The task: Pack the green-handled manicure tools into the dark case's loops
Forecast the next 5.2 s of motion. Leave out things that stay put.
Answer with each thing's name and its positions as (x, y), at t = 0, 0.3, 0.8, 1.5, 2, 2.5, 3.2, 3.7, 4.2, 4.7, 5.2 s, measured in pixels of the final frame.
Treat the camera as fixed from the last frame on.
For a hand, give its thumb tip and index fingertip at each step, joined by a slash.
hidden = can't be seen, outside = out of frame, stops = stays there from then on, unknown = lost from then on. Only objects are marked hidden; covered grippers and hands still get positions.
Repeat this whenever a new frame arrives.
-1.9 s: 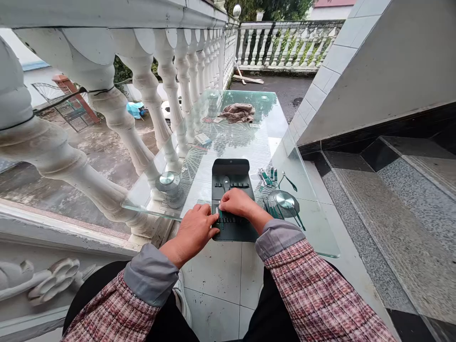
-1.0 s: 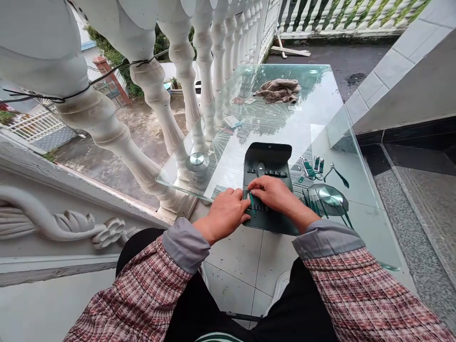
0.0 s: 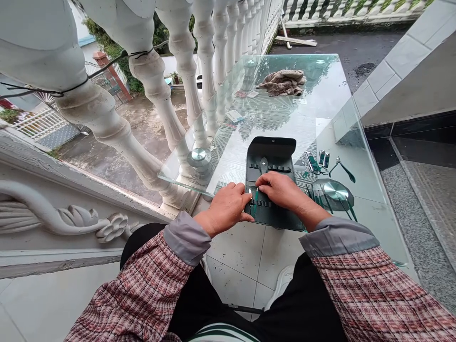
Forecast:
dark manicure case: (271, 181) (271, 181) (271, 182) (277, 181) (281, 183) (277, 184) (274, 184) stops
slim green manicure tool: (353, 215) (353, 215) (353, 215) (353, 215) (354, 209) (353, 207) (315, 193) (265, 195) (267, 196) (262, 190) (261, 190)
left hand: (252, 222)/(248, 201) (251, 224)/(250, 199) (248, 224)/(250, 197) (250, 217)/(261, 195) (252, 217)/(265, 197) (251, 219)/(254, 198) (251, 217)/(251, 199) (263, 208)/(254, 206) (256, 203)/(250, 205) (253, 215)/(249, 202) (253, 215)/(248, 207)
right hand: (261, 187)/(256, 187) (261, 189)/(254, 190) (261, 189)/(253, 189) (371, 204)/(369, 209) (362, 209)/(355, 210) (365, 216)/(363, 219) (314, 195)/(310, 186) (262, 198)/(269, 196) (266, 182)/(273, 186) (260, 179)/(265, 179) (256, 181)/(260, 179)

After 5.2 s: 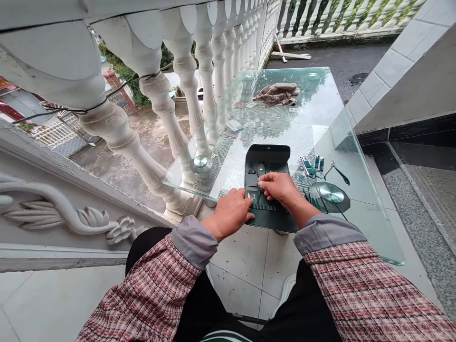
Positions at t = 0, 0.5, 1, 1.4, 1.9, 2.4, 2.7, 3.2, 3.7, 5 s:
slim green manicure tool: (259, 193) (258, 198) (258, 199) (255, 204) (256, 207) stops
slim green manicure tool: (344, 215) (344, 215) (344, 215) (344, 215) (344, 215) (344, 215) (344, 215) (335, 216) (326, 217) (270, 198)
left hand: (253, 217)/(248, 209) (251, 218)/(248, 209) (252, 218)/(249, 209) (251, 218)/(249, 209) (251, 219)/(248, 209) (251, 212)/(254, 206) (254, 216)/(256, 210) (252, 218)/(251, 213) (251, 220)/(248, 215) (274, 215)/(269, 222)
right hand: (255, 185)/(258, 183) (257, 188)/(257, 185) (258, 187)/(258, 189) (260, 192)/(258, 195) (259, 194)/(261, 199) (354, 186)/(353, 191) (349, 206)/(348, 210) (318, 204)/(314, 206) (327, 210)/(325, 214) (271, 204)/(276, 209)

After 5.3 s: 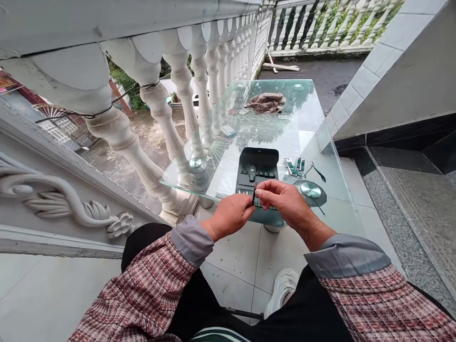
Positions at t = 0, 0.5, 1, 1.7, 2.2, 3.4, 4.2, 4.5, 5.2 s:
slim green manicure tool: (254, 196) (258, 193) (249, 194) (250, 198) (252, 200) (251, 205) hidden hidden hidden
left hand: (253, 207)/(248, 213) (241, 210)/(240, 200) (239, 222)/(239, 201) (240, 223)/(238, 206) (242, 224)/(237, 208) (242, 222)/(236, 208) (251, 229)/(256, 207) (250, 226)/(255, 210) (249, 225)/(256, 211)
right hand: (254, 191)/(258, 192) (256, 182)/(263, 184) (248, 184)/(253, 185) (247, 189)/(252, 190) (250, 194)/(253, 194) (257, 195)/(253, 195) (329, 182)/(328, 180) (313, 200)/(314, 203) (316, 211)/(314, 213)

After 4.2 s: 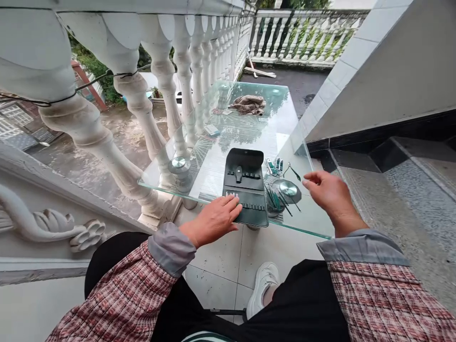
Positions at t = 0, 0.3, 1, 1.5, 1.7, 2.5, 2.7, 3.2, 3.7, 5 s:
green angled-tip manicure tool: (286, 206) (286, 206) (283, 200) (288, 200) (287, 200) (285, 204) (286, 205) (286, 208) (293, 216) (254, 191)
left hand: (236, 230)/(241, 208) (235, 227)/(240, 211) (234, 226)/(241, 211) (234, 224)/(241, 210) (235, 224)/(242, 210) (237, 223)/(242, 212) (237, 221)/(241, 211) (238, 219)/(241, 210) (239, 218)/(241, 209) (246, 233)/(250, 227)
right hand: (305, 182)/(304, 180) (292, 199)/(292, 202) (294, 209)/(292, 211) (299, 206)/(296, 208) (295, 203)/(292, 206) (292, 205)/(290, 208) (292, 204)/(290, 207) (294, 209)/(291, 212) (282, 224)/(289, 218) (247, 192)/(252, 191)

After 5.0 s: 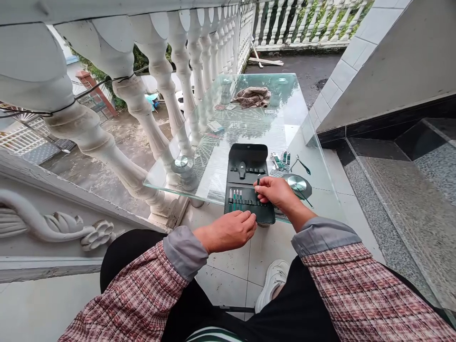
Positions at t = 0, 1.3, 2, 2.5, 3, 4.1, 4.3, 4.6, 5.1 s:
green angled-tip manicure tool: (258, 188) (254, 193) (255, 195) (257, 201) stops
left hand: (249, 231)/(255, 226) (248, 227)/(255, 224) (249, 227)/(256, 222) (249, 226)/(253, 223) (250, 227)/(259, 223) (248, 225)/(261, 222) (247, 223)/(260, 220) (243, 217)/(255, 212) (244, 217)/(255, 212)
right hand: (250, 189)/(255, 188) (254, 197)/(260, 199) (257, 184)/(253, 184) (261, 192)/(260, 192) (271, 187)/(268, 185) (296, 196)/(288, 194) (299, 197)/(290, 194) (315, 191)/(310, 188) (299, 195)/(295, 198)

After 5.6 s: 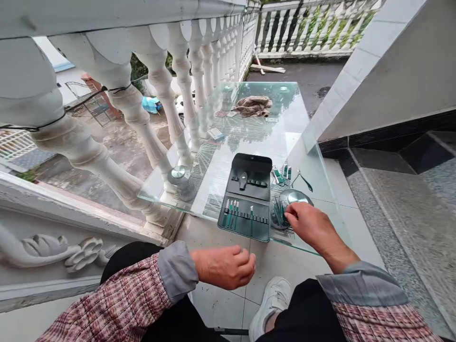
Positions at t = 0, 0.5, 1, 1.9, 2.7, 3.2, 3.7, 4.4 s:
green pointed manicure tool: (283, 213) (283, 213) (283, 213) (290, 217) (274, 209) (266, 205) (264, 206) (252, 204)
left hand: (246, 275)/(253, 269) (259, 300)/(252, 296) (266, 301)/(266, 292) (261, 285)/(255, 281) (258, 280)/(252, 278) (257, 279)/(253, 275) (257, 263)/(272, 256) (251, 250)/(269, 247)
right hand: (289, 213)/(289, 218) (289, 208)/(289, 213) (290, 209)/(289, 213) (297, 212)/(298, 217) (274, 205)/(274, 203) (259, 197)/(265, 200) (258, 198)/(263, 202) (256, 203)/(256, 207)

